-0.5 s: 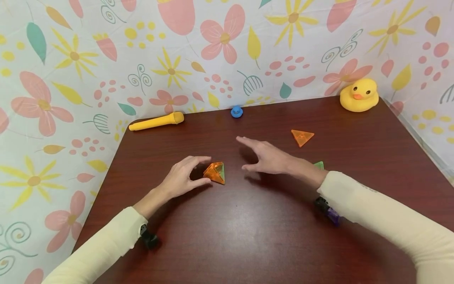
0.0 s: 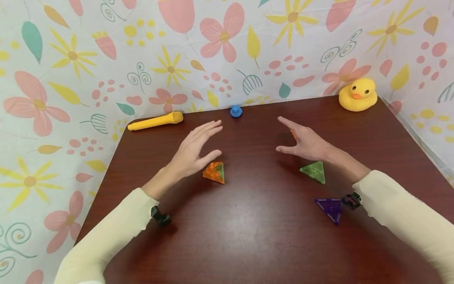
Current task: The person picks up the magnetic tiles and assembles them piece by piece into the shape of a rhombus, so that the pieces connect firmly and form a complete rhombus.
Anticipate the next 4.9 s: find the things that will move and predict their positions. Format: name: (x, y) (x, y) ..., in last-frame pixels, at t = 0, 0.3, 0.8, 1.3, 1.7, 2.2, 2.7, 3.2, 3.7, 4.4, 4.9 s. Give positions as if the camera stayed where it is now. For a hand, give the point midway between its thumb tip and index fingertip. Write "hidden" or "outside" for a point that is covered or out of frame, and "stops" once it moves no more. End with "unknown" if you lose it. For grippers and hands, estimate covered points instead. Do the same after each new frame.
green triangular magnetic tile: (315, 170) (315, 170) (315, 170) (316, 168) (315, 169) (314, 170) (304, 173) (284, 173) (273, 174) (273, 172) (274, 170)
left hand: (230, 140) (262, 143) (303, 172) (327, 192) unknown
right hand: (285, 134) (299, 130) (309, 133) (308, 135) (305, 136) (304, 136) (304, 135) (308, 134) (304, 135) stops

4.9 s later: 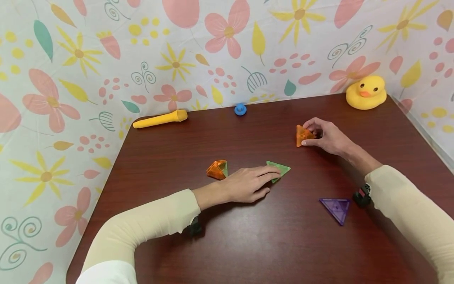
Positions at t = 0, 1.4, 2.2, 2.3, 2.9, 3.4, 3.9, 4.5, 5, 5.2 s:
orange triangular magnetic tile: (304, 135) (298, 129) (290, 140) (288, 143) (280, 155) (279, 157) stops
right hand: (311, 135) (308, 127) (300, 137) (297, 140) (288, 154) (286, 157) (285, 161) stops

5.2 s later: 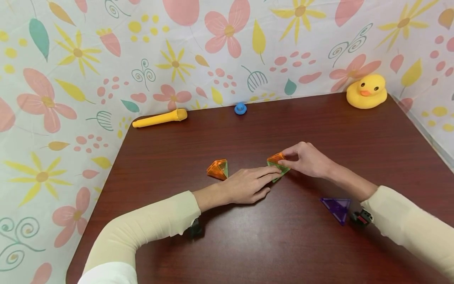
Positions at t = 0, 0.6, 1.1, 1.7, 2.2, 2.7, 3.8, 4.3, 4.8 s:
purple triangular magnetic tile: (338, 208) (338, 208) (338, 208) (338, 208) (338, 208) (336, 207) (332, 205) (322, 198) (322, 197)
right hand: (284, 163) (287, 159) (301, 161) (320, 182) (332, 197) (338, 198) (338, 200) (331, 194) (326, 201)

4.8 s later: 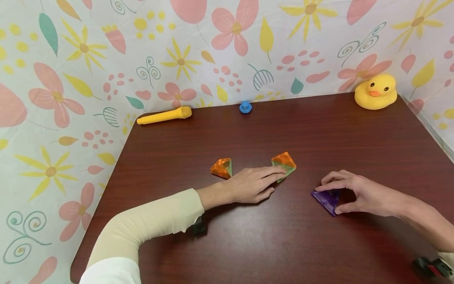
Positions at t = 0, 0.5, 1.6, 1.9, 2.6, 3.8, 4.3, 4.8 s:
purple triangular magnetic tile: (328, 200) (323, 199) (312, 192) (304, 183) (296, 173) (286, 172) stops
right hand: (332, 203) (328, 201) (323, 189) (319, 183) (312, 173) (300, 171) stops

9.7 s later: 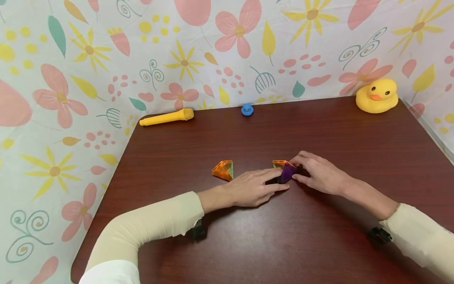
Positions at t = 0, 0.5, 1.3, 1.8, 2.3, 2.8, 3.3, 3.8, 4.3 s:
orange and green magnetic tile pyramid: (223, 170) (223, 170) (223, 170) (223, 170) (225, 171) (230, 172) (238, 173) (245, 172) (253, 172)
orange triangular magnetic tile: (282, 163) (281, 162) (281, 162) (280, 162) (281, 162) (279, 161) (276, 160) (273, 161) (269, 161)
green triangular magnetic tile: (279, 167) (279, 169) (279, 171) (278, 171) (278, 171) (277, 170) (274, 169) (271, 169) (267, 169)
purple triangular magnetic tile: (287, 174) (287, 172) (287, 173) (286, 173) (286, 173) (284, 172) (282, 171) (278, 172) (275, 172)
left hand: (289, 190) (282, 189) (236, 164) (229, 168) (230, 171) (235, 173) (243, 173) (251, 173) (259, 172)
right hand: (298, 173) (293, 168) (291, 171) (291, 171) (291, 169) (289, 168) (286, 168) (283, 168) (279, 168)

